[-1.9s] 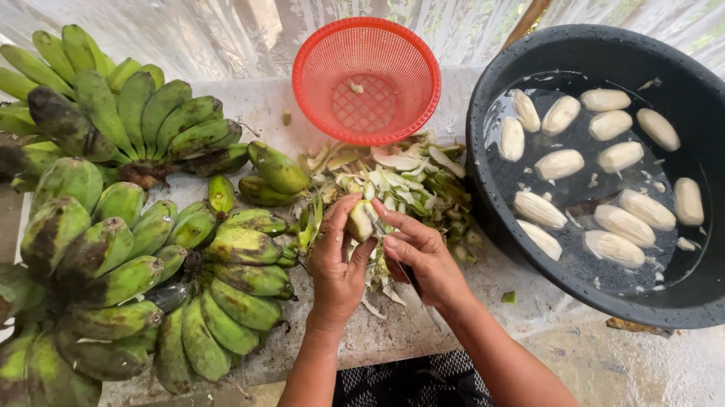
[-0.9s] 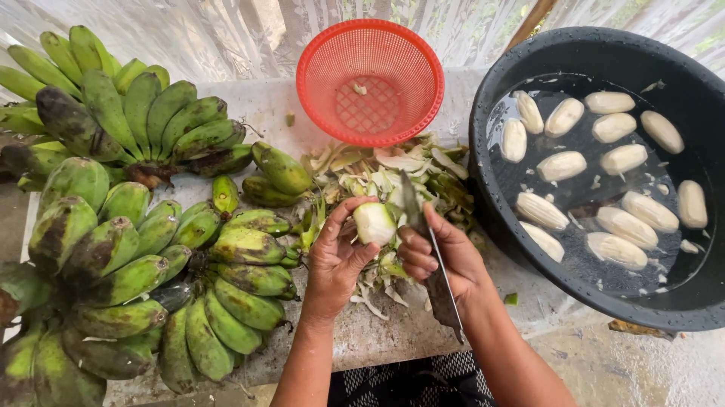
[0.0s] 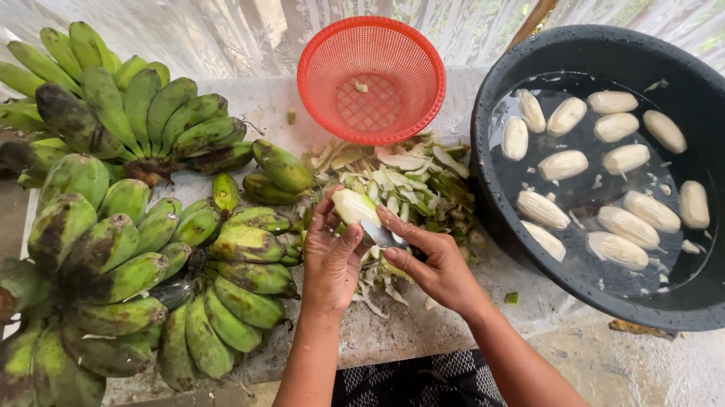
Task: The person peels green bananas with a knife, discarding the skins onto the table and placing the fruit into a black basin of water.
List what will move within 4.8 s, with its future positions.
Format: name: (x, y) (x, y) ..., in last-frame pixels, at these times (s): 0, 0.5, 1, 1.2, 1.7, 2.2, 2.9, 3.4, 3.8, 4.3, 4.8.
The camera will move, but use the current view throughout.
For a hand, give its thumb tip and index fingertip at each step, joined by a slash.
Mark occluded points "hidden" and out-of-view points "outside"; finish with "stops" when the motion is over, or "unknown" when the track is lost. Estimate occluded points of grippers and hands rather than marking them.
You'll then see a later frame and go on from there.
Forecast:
partly peeled banana: (357, 211) (359, 212) (363, 215) (364, 214) (360, 220) (367, 217) (340, 215) (357, 211) (360, 215) (370, 223) (371, 219)
metal knife: (406, 249) (414, 258) (416, 247) (416, 269) (414, 249) (416, 266) (449, 236) (407, 258) (411, 254) (424, 266) (421, 265)
left hand: (355, 229)/(338, 189) (346, 217)/(352, 186) (350, 221)/(351, 182) (353, 222)/(352, 183) (359, 232)/(345, 186) (366, 233)/(348, 190) (323, 224)/(322, 181) (341, 210)/(346, 180) (349, 215)/(350, 185) (358, 223)/(359, 188) (384, 235)/(369, 204)
right hand: (387, 257)/(385, 214) (395, 269)/(392, 214) (401, 257)/(393, 226) (418, 247)/(406, 225) (399, 253)/(387, 218) (413, 228)/(394, 213) (459, 190)/(435, 186) (391, 269)/(393, 214) (394, 266)/(388, 221) (424, 239)/(397, 229) (399, 250)/(391, 198)

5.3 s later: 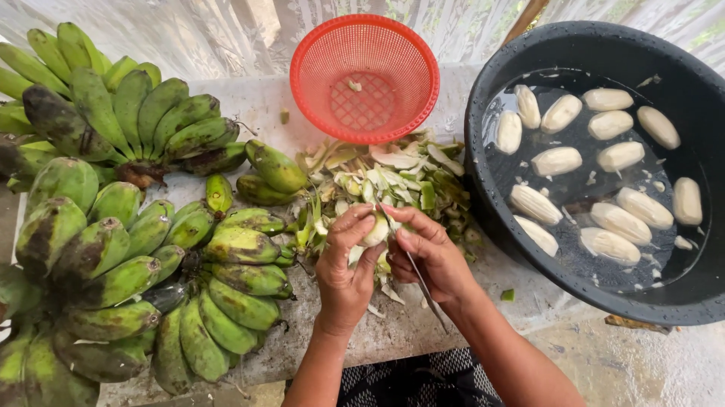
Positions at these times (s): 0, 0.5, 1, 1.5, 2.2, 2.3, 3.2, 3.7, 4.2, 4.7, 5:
partly peeled banana: (373, 228) (360, 217) (358, 221) (348, 207) (358, 215) (359, 212) (358, 217) (365, 222) (374, 223) (369, 209) (371, 218)
metal knife: (413, 267) (410, 267) (412, 271) (433, 223) (430, 250) (418, 253) (409, 272) (411, 262) (412, 270) (416, 249) (420, 258)
left hand: (385, 238)/(370, 221) (374, 231)/(354, 208) (365, 235)/(343, 210) (330, 210)/(333, 185) (345, 222)/(339, 189) (344, 218)/(343, 183) (356, 228)/(338, 193) (362, 235)/(350, 199) (392, 234)/(377, 207) (378, 231)/(362, 191) (376, 236)/(362, 191)
right hand: (403, 232)/(387, 210) (400, 239)/(378, 208) (399, 226)/(390, 217) (411, 218)/(408, 180) (406, 230)/(400, 197) (400, 255)/(394, 207) (410, 241)/(392, 220) (398, 248)/(387, 217) (414, 226)/(397, 226) (392, 239)/(377, 194) (398, 239)/(381, 206)

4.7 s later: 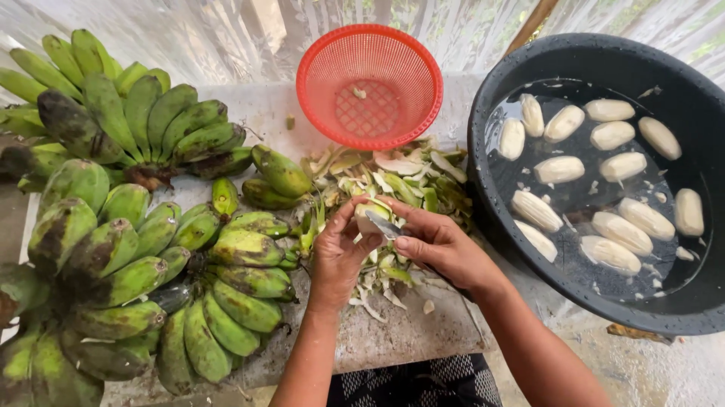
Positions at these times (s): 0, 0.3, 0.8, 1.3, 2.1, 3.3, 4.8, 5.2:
partly peeled banana: (373, 216) (374, 224) (337, 225) (356, 214) (362, 225) (354, 215) (363, 225) (362, 219)
metal knife: (419, 256) (423, 265) (445, 252) (401, 254) (406, 270) (407, 253) (413, 279) (403, 260)
left hand: (381, 238)/(366, 198) (379, 243)/(366, 198) (346, 243)/(342, 220) (345, 215)/(344, 185) (359, 231)/(346, 202) (340, 216)/(342, 189) (350, 229)/(352, 192) (353, 232)/(351, 194)
right hand: (395, 246)/(381, 202) (401, 246)/(384, 213) (443, 201)/(417, 196) (380, 264)/(382, 209) (407, 238)/(393, 222) (387, 264)/(384, 222) (406, 239)/(391, 226) (379, 254)/(379, 201)

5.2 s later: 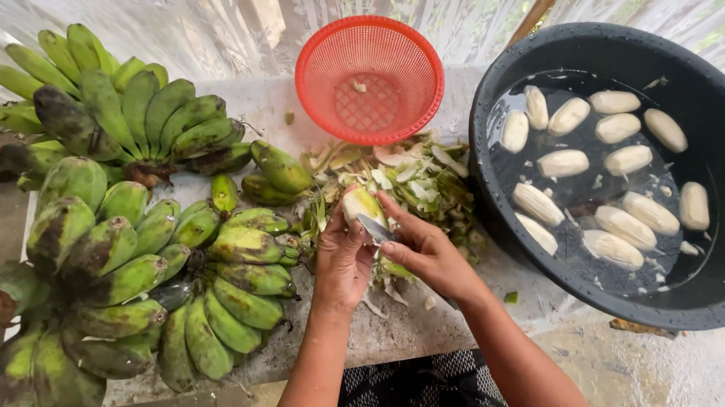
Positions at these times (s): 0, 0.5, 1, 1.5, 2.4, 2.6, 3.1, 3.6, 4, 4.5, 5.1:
partly peeled banana: (365, 214) (370, 214) (372, 226) (346, 203) (360, 215) (363, 219) (368, 227) (375, 236) (362, 224) (366, 227) (375, 243)
metal knife: (406, 256) (409, 261) (420, 264) (434, 253) (408, 250) (411, 249) (420, 256) (453, 237) (408, 268) (405, 265) (422, 250)
left hand: (356, 227)/(353, 189) (373, 234)/(359, 193) (369, 240)/(364, 202) (327, 209)/(341, 187) (339, 210)/(353, 191) (342, 213)/(357, 193) (348, 221)/(360, 194) (353, 230)/(373, 201) (344, 216)/(360, 192) (346, 218)/(364, 199) (361, 233)/(375, 206)
right hand: (382, 249)/(381, 196) (390, 240)/(383, 198) (404, 230)/(392, 216) (431, 227)/(416, 207) (386, 261)/(383, 211) (391, 261)/(385, 219) (402, 271)/(386, 216) (454, 193)/(432, 179) (388, 285)/(383, 218) (392, 280)/(374, 236) (407, 266)/(390, 222)

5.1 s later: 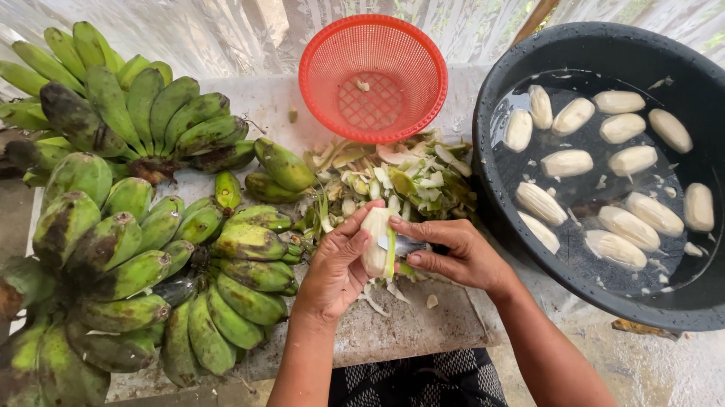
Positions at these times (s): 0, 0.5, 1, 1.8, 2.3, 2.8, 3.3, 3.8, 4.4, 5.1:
partly peeled banana: (377, 241) (384, 250) (364, 212) (369, 203) (371, 207) (372, 210) (372, 219) (379, 219) (382, 207) (383, 210)
metal knife: (425, 249) (430, 241) (417, 240) (410, 230) (426, 227) (430, 228) (429, 236) (425, 250) (412, 248) (413, 259)
left hand: (363, 232)/(378, 204) (373, 240)/(390, 211) (340, 202)/(362, 183) (353, 186)/(368, 175) (353, 187)/(376, 179) (356, 191)/(380, 182) (362, 200)/(381, 192) (367, 200)/(383, 194) (366, 197)/(384, 182) (376, 197)/(383, 179)
right hand: (409, 265)/(393, 221) (417, 251)/(399, 216) (401, 250)/(398, 197) (394, 221)/(401, 231) (411, 206)/(413, 220) (416, 205)/(415, 219) (410, 217)/(412, 232) (403, 233)/(398, 241) (393, 242)/(392, 241) (395, 252)/(395, 252)

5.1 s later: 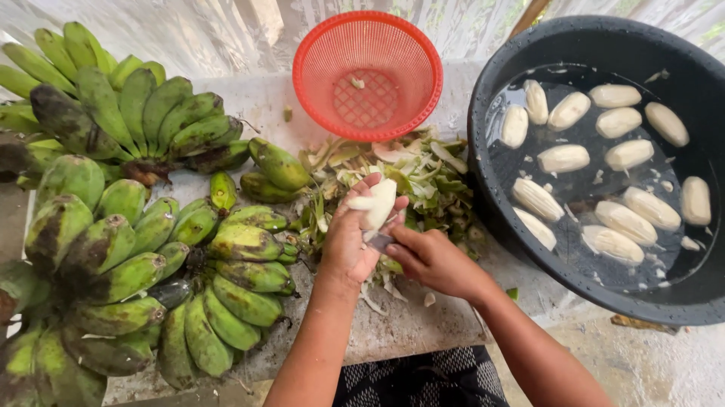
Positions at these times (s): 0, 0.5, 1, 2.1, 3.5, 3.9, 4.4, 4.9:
metal knife: (408, 256) (431, 230) (408, 234) (418, 230) (403, 253) (413, 244) (411, 237) (398, 254)
left hand: (370, 194)/(377, 175) (356, 197)/(370, 164) (359, 192)/(376, 176) (354, 196)/(378, 183) (370, 197)/(378, 176) (370, 201)/(374, 173) (365, 199)/(380, 179) (362, 199)/(372, 179)
right hand: (389, 249)/(390, 249) (414, 208)/(416, 225) (392, 223)/(396, 235) (402, 219)/(404, 235) (377, 246)/(392, 245) (393, 233)/(399, 242) (393, 227)/(399, 236) (377, 252)/(388, 245)

